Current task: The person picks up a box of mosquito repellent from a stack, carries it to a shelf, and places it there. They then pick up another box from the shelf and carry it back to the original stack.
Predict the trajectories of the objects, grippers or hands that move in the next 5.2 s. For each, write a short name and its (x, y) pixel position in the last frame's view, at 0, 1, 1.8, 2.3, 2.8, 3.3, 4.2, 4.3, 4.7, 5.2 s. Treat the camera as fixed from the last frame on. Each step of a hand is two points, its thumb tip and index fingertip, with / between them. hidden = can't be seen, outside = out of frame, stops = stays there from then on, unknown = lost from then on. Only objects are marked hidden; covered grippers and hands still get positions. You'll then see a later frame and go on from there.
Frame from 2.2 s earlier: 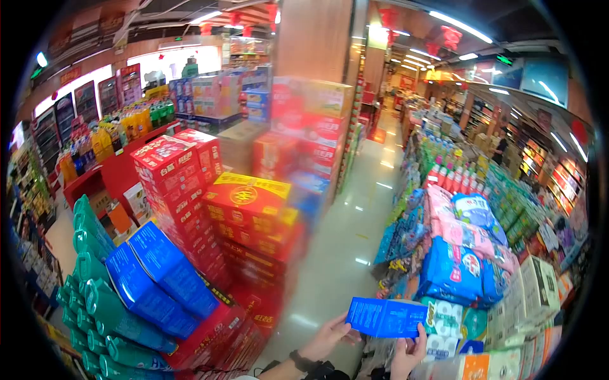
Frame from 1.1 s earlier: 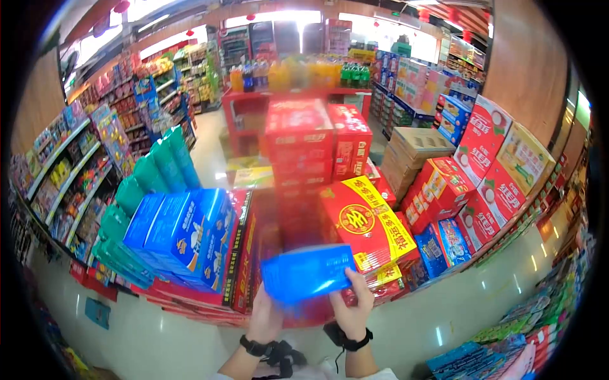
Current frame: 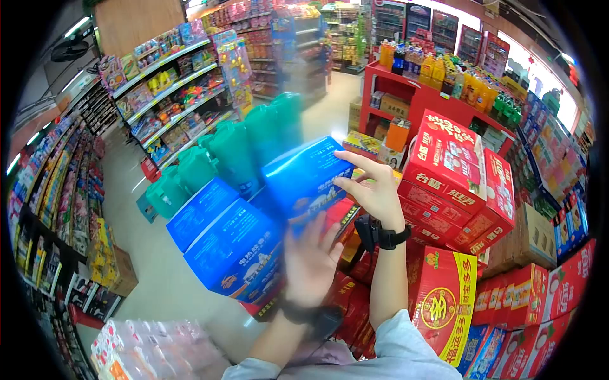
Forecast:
blue mosquito repellent box: (306, 178) (263, 174) (167, 192) hidden hidden hidden hidden hidden hidden hidden
left hand: (291, 226)/(315, 217) (324, 238)/(338, 235) (243, 341)/(254, 337) (134, 309)/(137, 296) (106, 249)/(110, 246) (94, 220)/(97, 218) (71, 185)/(72, 184) (73, 183)/(74, 182) (77, 177)/(78, 176) (81, 169)/(82, 169)
right hand: (339, 181)/(339, 152) (290, 172)/(285, 147) (175, 376)/(166, 368) (103, 282)/(103, 283) (85, 239)/(86, 238) (80, 225)/(80, 225) (76, 192)/(78, 194) (75, 189)/(77, 192) (75, 183)/(77, 185) (80, 176)/(83, 178)

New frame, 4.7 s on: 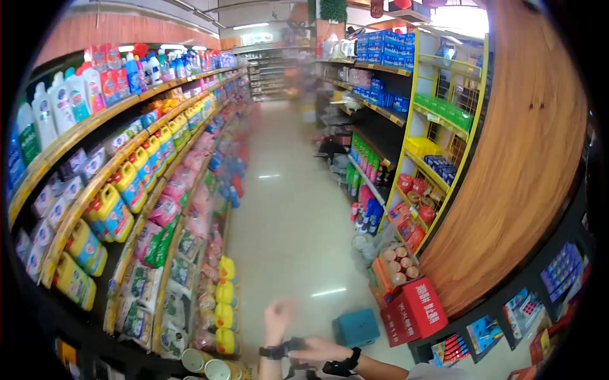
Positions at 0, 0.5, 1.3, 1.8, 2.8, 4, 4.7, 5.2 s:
blue mosquito repellent box: (402, 104) (402, 104) (402, 104) (402, 104) (402, 104) (385, 98) (336, 157) (306, 171)
left hand: (289, 302)/(293, 301) (280, 227)/(283, 228) (306, 178)/(307, 181) (321, 144)/(323, 147) (373, 102)/(377, 103) (379, 99)/(381, 104) (343, 149)/(343, 154) (320, 165)/(318, 170)
right hand: (291, 353)/(297, 358) (277, 261)/(282, 268) (335, 167)/(336, 168) (349, 129)/(351, 129) (384, 98)/(388, 96) (377, 93)/(383, 88) (323, 140)/(325, 138) (299, 149)/(298, 148)

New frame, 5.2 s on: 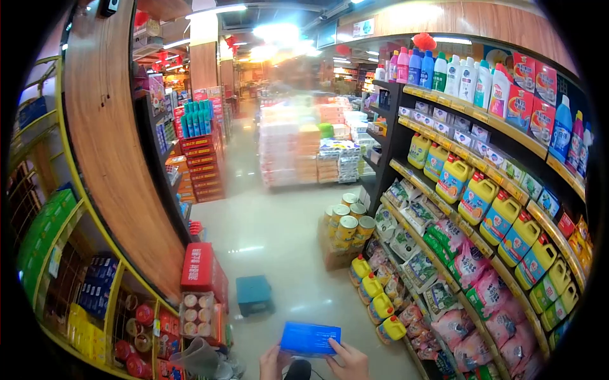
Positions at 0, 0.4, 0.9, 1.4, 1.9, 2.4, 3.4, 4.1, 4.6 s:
blue mosquito repellent box: (310, 338) (306, 265) (287, 226) (281, 186) (291, 169) (269, 148) (260, 133) (239, 127) (234, 126)
left hand: (283, 352)/(289, 347) (275, 271)/(284, 271) (266, 230)/(269, 232) (265, 192)/(265, 193) (276, 171)/(278, 173) (257, 149)/(260, 153) (254, 131)/(253, 134) (232, 129)/(231, 131) (228, 126)/(227, 127)
right hand: (333, 358)/(332, 340) (322, 274)/(320, 257) (300, 218)/(297, 207) (292, 177)/(291, 168) (298, 162)/(298, 157) (273, 143)/(274, 139) (267, 126)/(267, 122) (243, 122)/(243, 120) (238, 120)/(238, 118)

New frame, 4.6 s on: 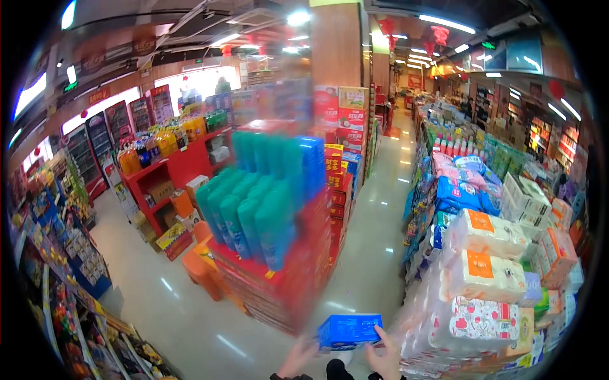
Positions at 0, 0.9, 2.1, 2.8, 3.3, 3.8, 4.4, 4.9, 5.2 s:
blue mosquito repellent box: (350, 332) (403, 224) (326, 138) (292, 131) (287, 134) (285, 135) (285, 133) hidden hidden
left hand: (318, 344)/(318, 335) (381, 231)/(380, 230) (336, 157)/(321, 155) (314, 151)/(299, 147) (317, 151)/(305, 148) (329, 156)/(325, 155) (340, 166)/(337, 166) (336, 249)/(329, 249) (352, 307)/(337, 310)
right hand: (369, 344)/(378, 326) (412, 233)/(419, 223) (336, 139)/(333, 132) (290, 132)/(283, 127) (284, 135)/(276, 130) (283, 136)/(274, 131) (306, 129)/(300, 123) (349, 221)/(349, 224) (348, 295)/(348, 297)

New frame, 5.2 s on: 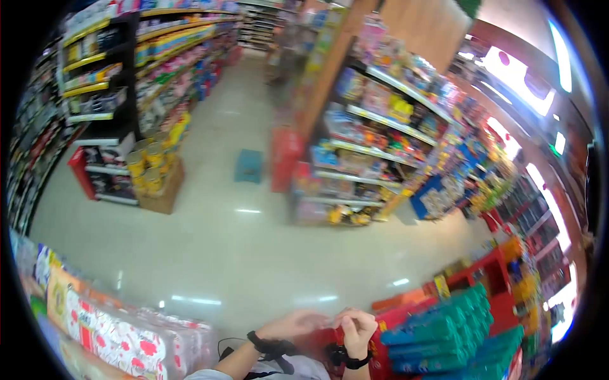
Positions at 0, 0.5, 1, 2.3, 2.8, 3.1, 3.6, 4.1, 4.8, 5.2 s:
left hand: (317, 328)/(328, 318) (313, 231)/(317, 225) (268, 156)/(271, 152) (223, 63)/(224, 65) (235, 58)/(235, 60) (248, 56)/(248, 58) (263, 60)/(264, 61) (278, 55)/(278, 55) (301, 39)/(304, 35) (303, 40)/(305, 39)
right hand: (344, 316)/(339, 319) (335, 178)/(328, 182) (270, 119)/(268, 122) (219, 76)/(220, 80) (224, 63)/(223, 67) (238, 61)/(238, 65) (256, 57)/(255, 59) (268, 53)/(270, 54) (295, 51)/(295, 51) (299, 52)/(300, 52)

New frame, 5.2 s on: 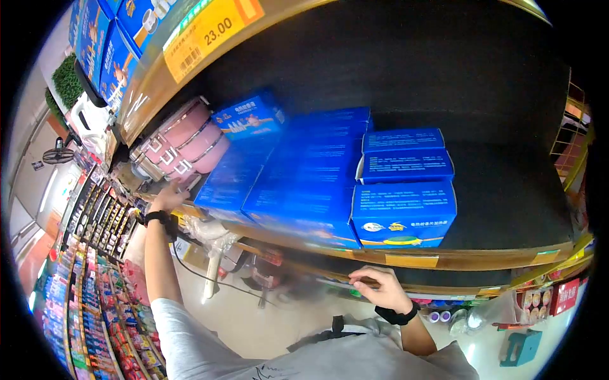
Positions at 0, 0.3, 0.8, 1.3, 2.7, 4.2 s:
blue mosquito repellent box with green and yellow picture: (403, 214) (403, 214) (403, 214) (403, 214) (407, 213) outside
smartphone: (190, 181) (189, 181) (189, 182) (187, 184) (171, 204) hidden
left hand: (186, 194)/(178, 179) (187, 190)/(182, 177) (184, 192)/(178, 176) (184, 195)/(173, 178) (304, 279)/(310, 270) outside
right hand: (357, 283)/(353, 277) (357, 284)/(353, 278) (362, 286)/(358, 280) (355, 288)/(352, 283) (411, 257)/(439, 218) outside

